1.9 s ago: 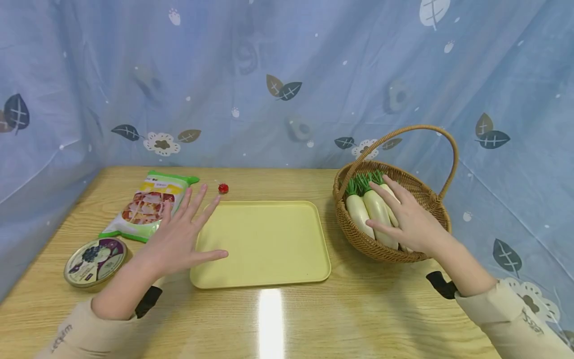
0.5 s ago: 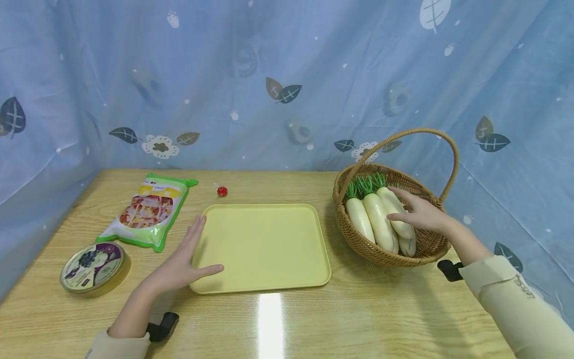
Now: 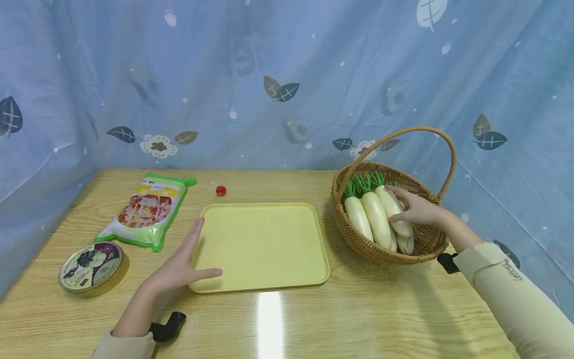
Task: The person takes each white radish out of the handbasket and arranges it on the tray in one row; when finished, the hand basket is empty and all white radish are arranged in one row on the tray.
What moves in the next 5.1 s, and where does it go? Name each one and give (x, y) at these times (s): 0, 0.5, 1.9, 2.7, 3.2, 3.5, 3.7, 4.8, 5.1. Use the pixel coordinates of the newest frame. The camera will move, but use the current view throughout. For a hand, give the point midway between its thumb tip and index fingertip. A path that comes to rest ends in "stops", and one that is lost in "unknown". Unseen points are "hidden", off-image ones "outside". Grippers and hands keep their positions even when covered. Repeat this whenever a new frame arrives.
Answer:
white radish with green top: (394, 210) (395, 216) (400, 219) (414, 214) (405, 223) (396, 234) (390, 238) (340, 254) (327, 253)
left hand: (211, 245) (209, 254) stops
right hand: (389, 202) (389, 205) (399, 206) (413, 199) (404, 207) (394, 218) (388, 222) (338, 242) (325, 240)

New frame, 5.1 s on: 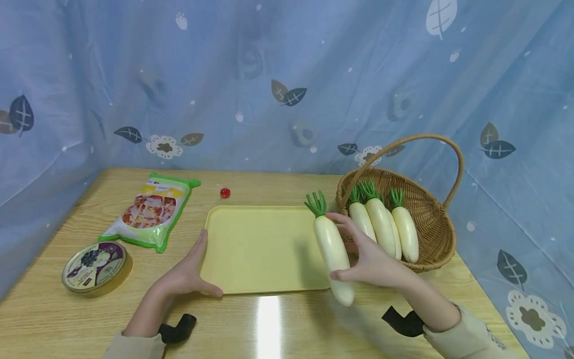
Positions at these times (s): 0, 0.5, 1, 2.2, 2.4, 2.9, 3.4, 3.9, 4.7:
white radish with green top: (334, 258) (312, 259) (301, 259) (280, 256) (276, 258) (267, 256) (258, 255) (250, 255) (225, 255)
right hand: (330, 245) (309, 247) (298, 248) (277, 246) (272, 248) (264, 246) (254, 245) (245, 244) (220, 243)

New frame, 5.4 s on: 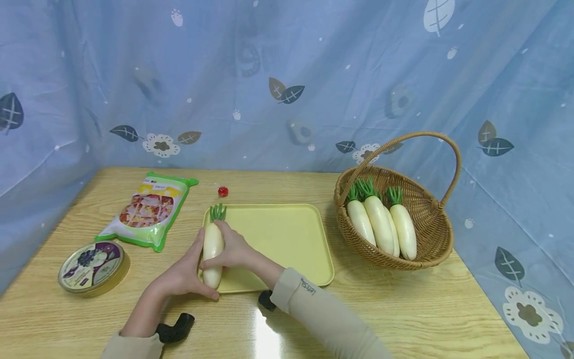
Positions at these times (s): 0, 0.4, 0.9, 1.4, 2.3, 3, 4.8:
right hand: (207, 242) (208, 243) (218, 242) (231, 242) (255, 242) (303, 233) (383, 210)

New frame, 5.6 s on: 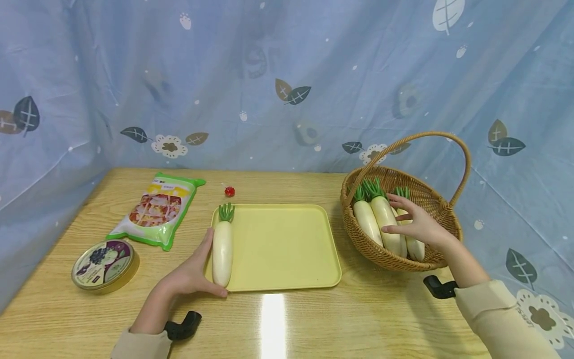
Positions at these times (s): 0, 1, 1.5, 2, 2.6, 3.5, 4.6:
white radish with green top: (387, 224) (388, 225) (388, 225) (393, 221) (401, 214) (406, 210) (394, 239)
right hand: (389, 211) (386, 214) (386, 214) (394, 208) (403, 200) (409, 194) (394, 223)

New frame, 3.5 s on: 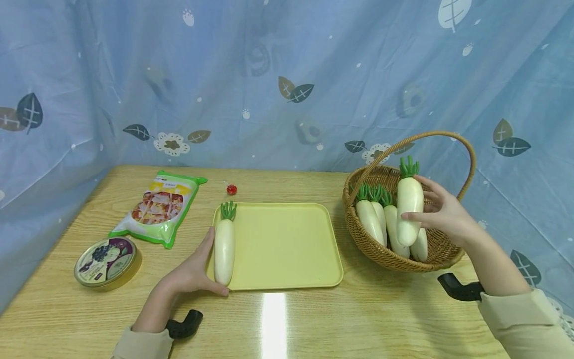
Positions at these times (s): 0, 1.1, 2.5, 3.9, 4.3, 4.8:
white radish with green top: (410, 210) (398, 240) (370, 256) (306, 249) (293, 248) (278, 252)
right hand: (413, 194) (397, 223) (369, 238) (304, 234) (290, 235) (274, 240)

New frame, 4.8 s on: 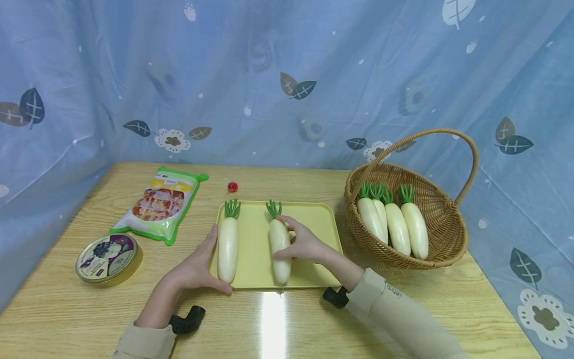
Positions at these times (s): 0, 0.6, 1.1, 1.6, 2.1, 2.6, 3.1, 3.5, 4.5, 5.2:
white radish with green top: (280, 249) (267, 250) (254, 250) (243, 251) (245, 250) (245, 250) (248, 250) stops
right hand: (275, 237) (261, 237) (247, 237) (237, 237) (237, 237) (237, 237) (242, 235) (249, 235) (275, 227) (305, 221)

